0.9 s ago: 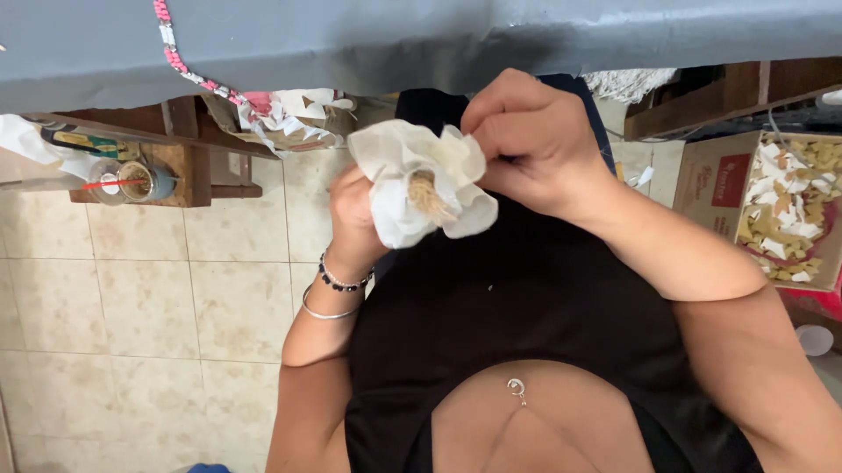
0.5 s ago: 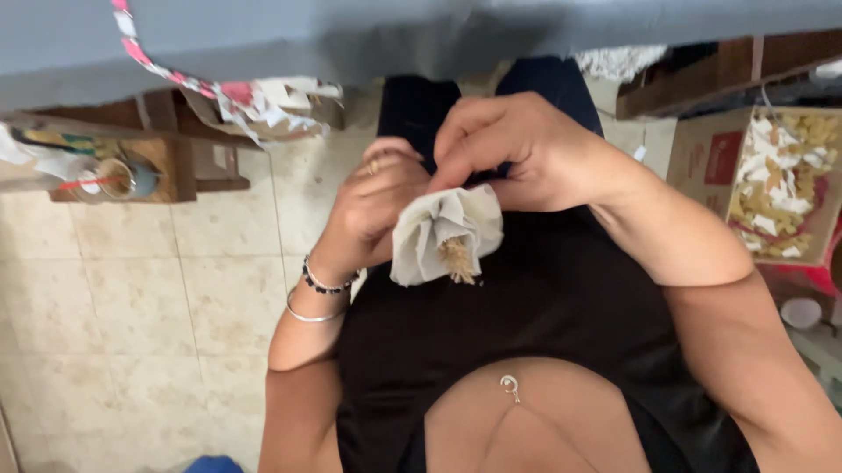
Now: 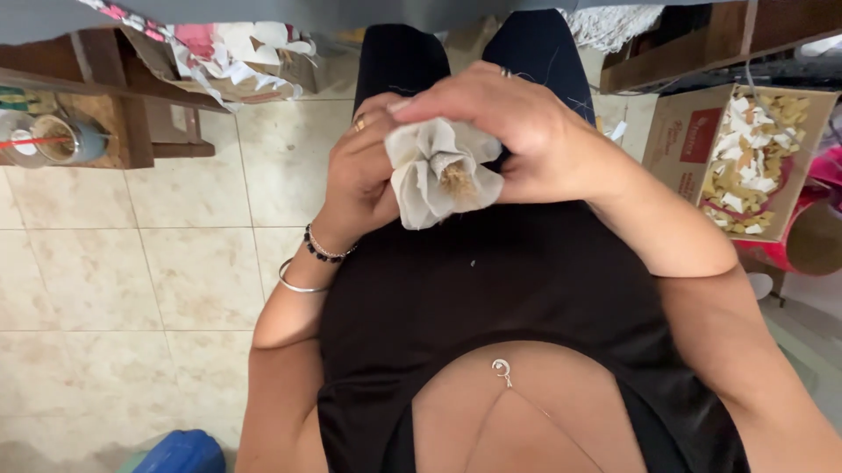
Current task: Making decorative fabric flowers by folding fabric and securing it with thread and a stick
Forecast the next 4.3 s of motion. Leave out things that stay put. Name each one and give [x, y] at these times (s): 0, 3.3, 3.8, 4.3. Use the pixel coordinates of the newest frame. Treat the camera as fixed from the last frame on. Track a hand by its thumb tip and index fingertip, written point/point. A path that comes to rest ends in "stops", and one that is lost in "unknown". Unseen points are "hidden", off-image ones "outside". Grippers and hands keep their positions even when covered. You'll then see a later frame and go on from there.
white fabric flower on a wooden stick: [443, 172] [136, 130] [157, 146] [195, 83]
left hand: [427, 171]/[436, 150] [189, 45]/[40, 26] [209, 23]/[119, 12] [250, 53]/[203, 67]

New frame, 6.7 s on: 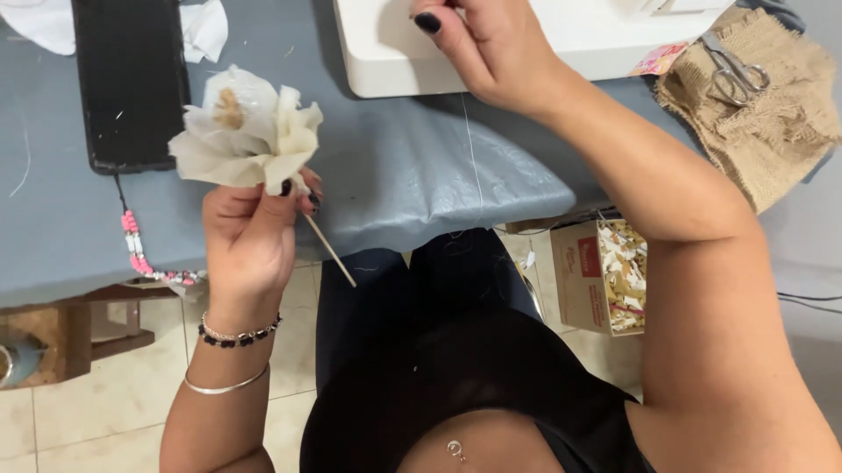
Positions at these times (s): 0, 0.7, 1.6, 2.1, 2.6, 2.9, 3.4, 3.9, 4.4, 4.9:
white fabric flower on a wooden stick: [247, 134] [456, 189] [595, 227] [585, 214] [608, 252] [605, 183] [573, 160] [591, 201] [597, 153] [578, 145]
white sewing thread: [470, 145] [572, 189] [573, 268] [558, 218] [528, 178] [524, 169] [517, 153] [510, 136] [548, 193] hidden
left hand: [289, 182]/[303, 195] [432, 242]/[446, 251] [545, 238]/[514, 252] [499, 242]/[517, 251] [531, 235]/[547, 241] [556, 192]/[516, 213] [525, 184]/[497, 202] [488, 192]/[512, 216] [540, 151]/[510, 177] [509, 174]/[510, 186]
right hand: [438, 10]/[433, 27] [637, 255]/[635, 247] [591, 296]/[584, 289] [637, 262]/[650, 291] [576, 165]/[567, 162] [570, 197]/[552, 194] [617, 188]/[642, 224] [569, 120]/[571, 130] [573, 201]/[545, 199] [628, 177]/[632, 197]

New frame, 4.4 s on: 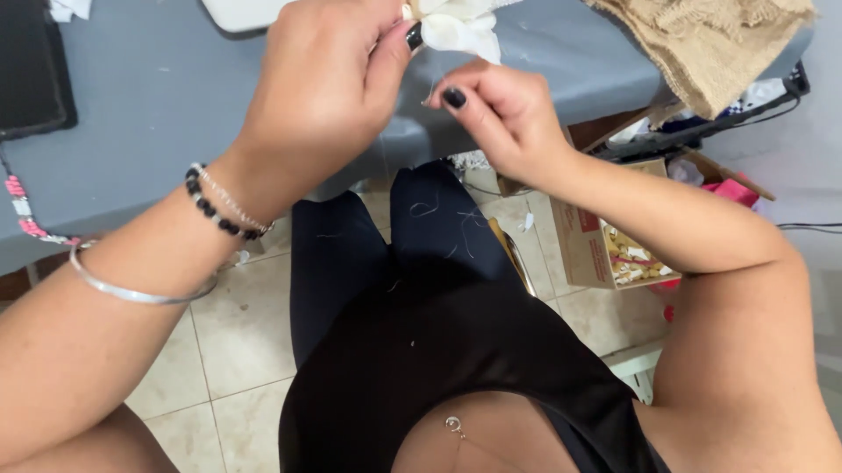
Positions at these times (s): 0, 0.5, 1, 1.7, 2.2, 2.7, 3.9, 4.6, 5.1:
white fabric flower on a wooden stick: [458, 26] [459, 32] [456, 52] [455, 28] [445, 85] [412, 26] [394, 28] [362, 21] [357, 68]
white sewing thread: [429, 89] hidden hidden hidden hidden [371, 127] hidden hidden hidden
left hand: [397, 35]/[365, 67] [393, 79]/[395, 92] [364, 53]/[382, 74] [404, 60]/[375, 88] [343, 97]/[362, 115] [335, 42]/[346, 74] [296, 55]/[319, 74] [343, 84]/[348, 116] [347, 122]/[352, 110]
right hand: [452, 92]/[434, 100] [471, 34]/[491, 64] unknown

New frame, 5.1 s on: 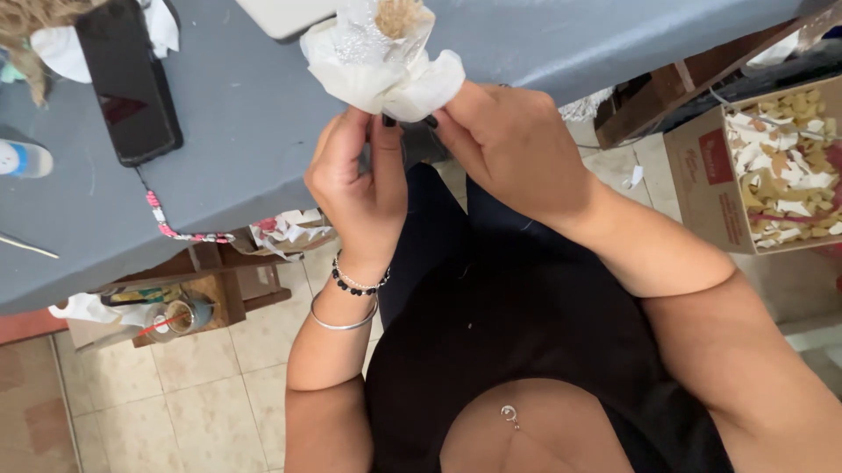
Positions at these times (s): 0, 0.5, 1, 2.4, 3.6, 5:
white fabric flower on a wooden stick: [382, 63] [405, 75] [424, 76] [402, 76] [405, 73] [426, 83]
left hand: [378, 120]/[383, 106] [388, 124]/[400, 121] [393, 115]/[397, 110] [385, 124]/[390, 124] [371, 112]/[374, 125] [358, 117]/[375, 121]
right hand: [440, 114]/[446, 112] [453, 135]/[473, 150] [463, 104]/[464, 100] [425, 119]/[450, 73] [444, 179]/[436, 183] [457, 22]/[438, 34]

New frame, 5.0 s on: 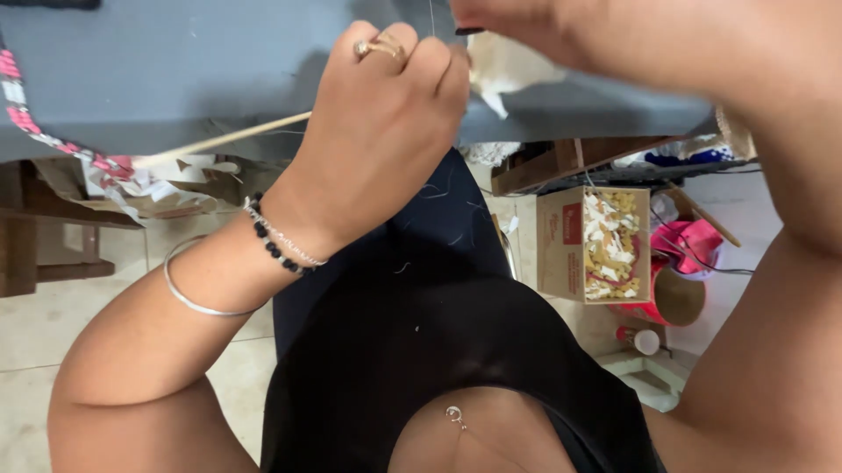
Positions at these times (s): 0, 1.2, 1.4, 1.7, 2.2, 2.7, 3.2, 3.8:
white fabric flower on a wooden stick: [507, 68] outside [426, 15] [407, 9] [387, 17] [309, 49] [326, 51] [378, 43]
white sewing thread: [433, 20] [476, 92] [455, 73] [465, 66] [426, 62] [475, 54] [440, 81] hidden
left hand: [417, 73]/[430, 85] [427, 68]/[448, 76] [419, 75]/[431, 97] [407, 64]/[430, 95] [393, 71]/[393, 117] [343, 119]/[353, 115] [360, 126]/[362, 111] [375, 99]/[387, 119]
right hand: [545, 26]/[531, 28] [547, 86]/[517, 126] [473, 80]/[475, 55] [507, 80]/[484, 106] [452, 71]/[431, 66] [388, 151]/[389, 158] [473, 64]/[462, 114] [419, 84]/[433, 114]

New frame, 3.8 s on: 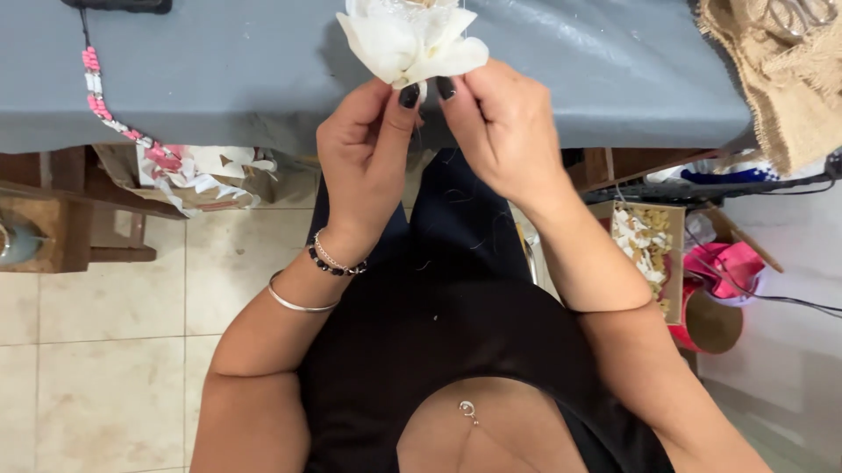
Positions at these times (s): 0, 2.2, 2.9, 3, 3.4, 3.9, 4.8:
white fabric flower on a wooden stick: [410, 42] [204, 20] [228, 28] [227, 27] [231, 32] [435, 64] [440, 60]
metal scissors: [783, 18] hidden [394, 27] [395, 30] [545, 80] [660, 90] [660, 90]
left hand: [405, 94]/[415, 114] [246, 66]/[278, 81] [264, 89]/[292, 97] [263, 89]/[290, 98] [264, 97]/[298, 106] [418, 125]/[432, 143] [437, 121]/[452, 120]

